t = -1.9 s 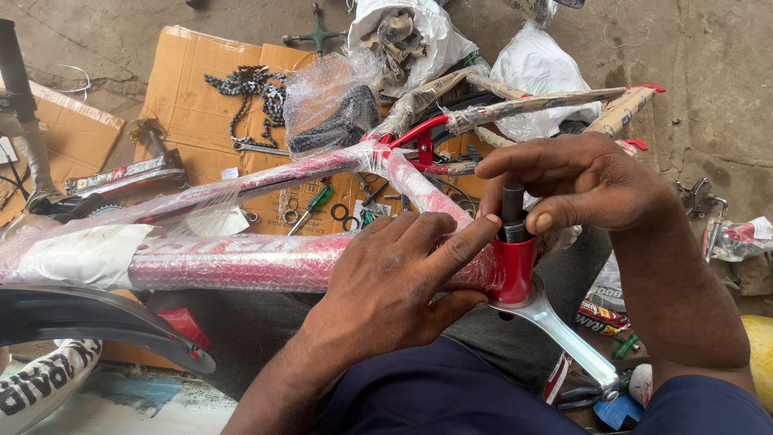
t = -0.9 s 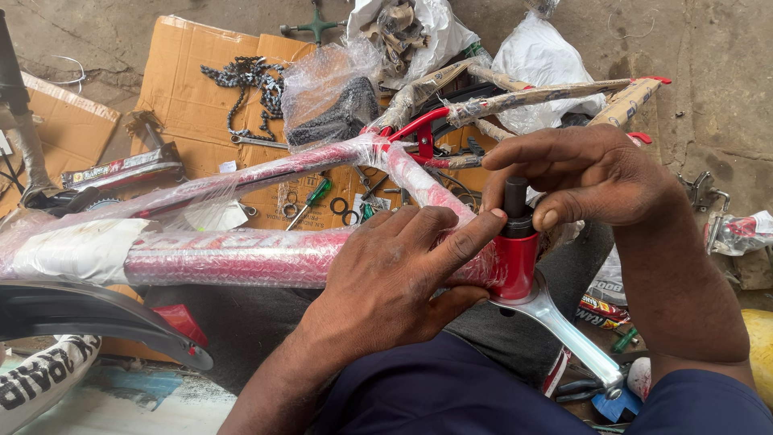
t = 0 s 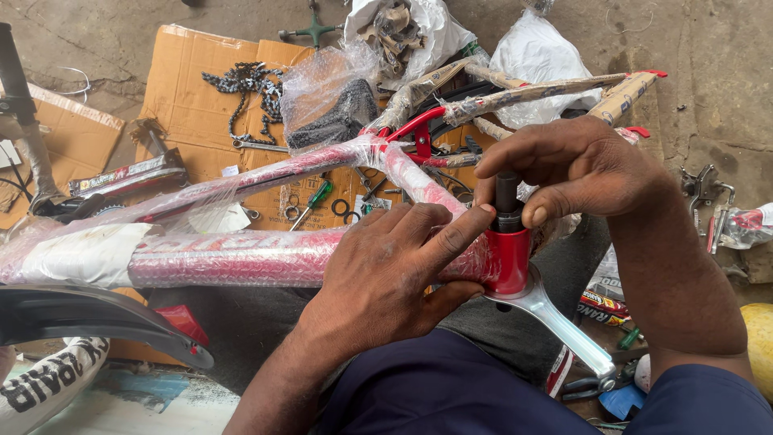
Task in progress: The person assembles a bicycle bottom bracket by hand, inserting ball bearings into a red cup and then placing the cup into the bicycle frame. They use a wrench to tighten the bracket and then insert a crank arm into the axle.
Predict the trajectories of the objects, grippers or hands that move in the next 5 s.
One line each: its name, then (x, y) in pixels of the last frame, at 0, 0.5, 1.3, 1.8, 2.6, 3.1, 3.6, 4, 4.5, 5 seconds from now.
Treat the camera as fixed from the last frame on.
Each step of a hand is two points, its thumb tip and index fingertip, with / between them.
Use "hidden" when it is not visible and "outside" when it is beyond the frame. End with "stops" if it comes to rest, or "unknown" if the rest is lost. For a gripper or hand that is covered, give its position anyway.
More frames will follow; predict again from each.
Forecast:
red bicycle frame in bubble wrap: (298, 257) (300, 257) (295, 256) (298, 262) (320, 281) (316, 294) (317, 298) (321, 296) stops
black bottom bracket cup: (508, 220) (506, 220) (502, 220) (504, 223) (514, 234) (513, 245) (511, 241) (508, 241) (511, 248) (524, 256)
left hand: (478, 299)/(487, 213) (481, 299)/(484, 208) (479, 300)/(480, 222) (476, 302)/(477, 230) (478, 296)/(472, 243) (477, 306)/(469, 257) (483, 306)/(474, 259) (484, 312)/(474, 261) stops
right hand: (537, 217)/(484, 165) (529, 237)/(480, 174) (512, 238)/(470, 194) (523, 229)/(481, 193) (534, 224)/(475, 179) (516, 249)/(481, 209) (489, 248)/(475, 207) (493, 254)/(478, 209) (497, 260)/(477, 219) (530, 250)/(492, 214)

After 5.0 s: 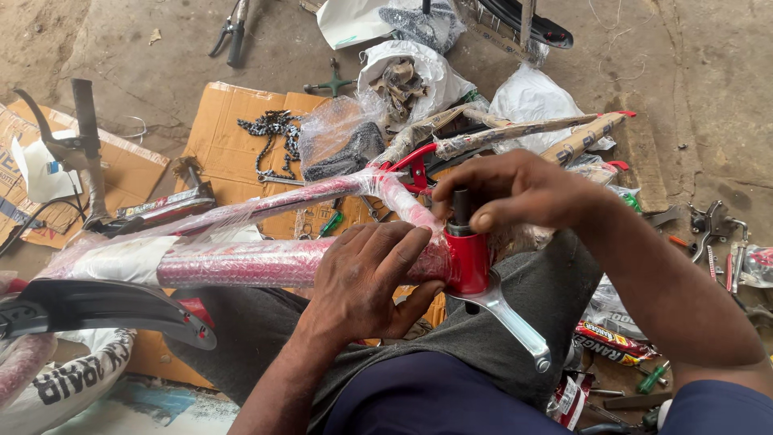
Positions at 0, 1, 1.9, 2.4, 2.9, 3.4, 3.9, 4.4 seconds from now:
red bicycle frame in bubble wrap: (297, 262) (296, 265) (287, 255) (294, 253) (315, 256) stops
black bottom bracket cup: (461, 227) hidden (454, 210) hidden hidden hidden hidden hidden
left hand: (441, 288)/(423, 231) (442, 288)/(427, 235) (407, 258)/(425, 220) (452, 209)/(432, 203) (497, 212)/(476, 202) (487, 205)/(470, 192) (482, 193)/(464, 183) (480, 193)/(459, 181)
right hand: (468, 223)/(443, 200) (450, 235)/(451, 215) (467, 160)/(466, 150) (488, 168)/(482, 164) (505, 170)/(503, 163) (501, 165)/(500, 156) (491, 159)/(493, 150) (496, 158)/(496, 149)

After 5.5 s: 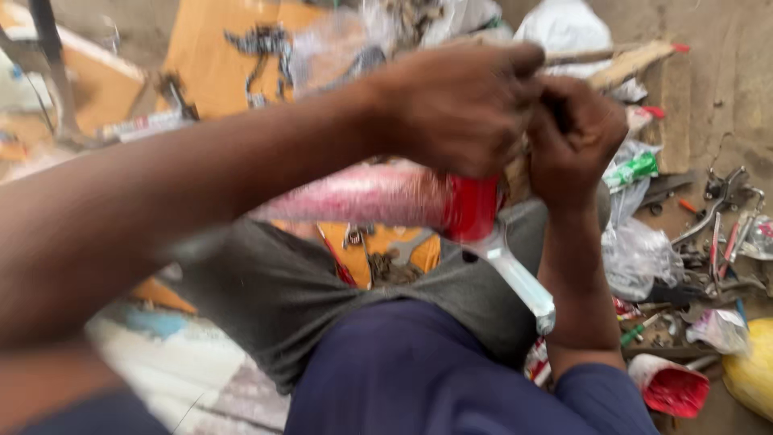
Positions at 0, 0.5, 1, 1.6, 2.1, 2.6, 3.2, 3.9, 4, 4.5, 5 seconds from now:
red bicycle frame in bubble wrap: (308, 197) (310, 205) (308, 197) (298, 200) (307, 214) (302, 214) (303, 202) (297, 214) (290, 212) (291, 218) (283, 181)
left hand: (476, 148)/(456, 138) (466, 158)/(448, 143) (463, 151)/(445, 144) (456, 152)/(446, 130) (461, 156)/(443, 149) (472, 150)/(455, 139) (471, 151)/(456, 142) (479, 165)/(448, 151) (491, 163)/(457, 150) (461, 170)/(442, 164) (471, 107)/(488, 67)
right hand: (526, 100)/(530, 98) (527, 109)/(528, 103) (530, 105)/(529, 98) (527, 102)/(528, 93) (528, 107)/(530, 103) (527, 108)/(529, 103) (531, 102)/(533, 96) (499, 230)/(510, 163) (498, 229)/(510, 161) (499, 175)/(497, 156) (502, 153)/(500, 134)

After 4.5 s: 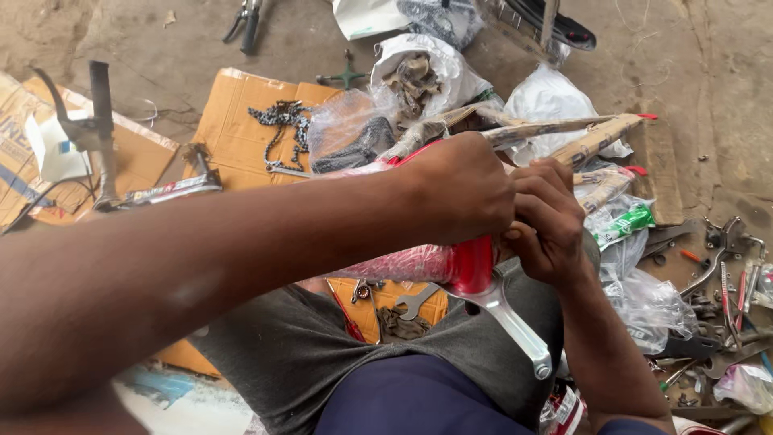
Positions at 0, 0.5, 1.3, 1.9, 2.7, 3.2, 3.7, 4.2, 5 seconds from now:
red bicycle frame in bubble wrap: (316, 263) (310, 230) (277, 82) (323, 71) (272, 59) stops
red-handled pliers: (733, 302) (733, 302) (733, 302) (733, 302) (733, 302) outside outside (520, 305) (361, 143)
left hand: (469, 217)/(452, 213) (471, 166)/(483, 135) (301, 126)/(308, 86) (315, 150)/(320, 133) (635, 305)/(664, 307) (611, 304)/(615, 299) (592, 286)/(584, 278) (433, 220)/(476, 250) (373, 152)/(382, 142)
right hand: (499, 222)/(499, 204) (501, 204)/(500, 186) (470, 199)/(483, 171) (503, 236)/(518, 223) (664, 324)/(685, 329) (679, 385)/(708, 397) (650, 357)/(666, 351) (486, 253)/(492, 230) (416, 195)/(405, 176)

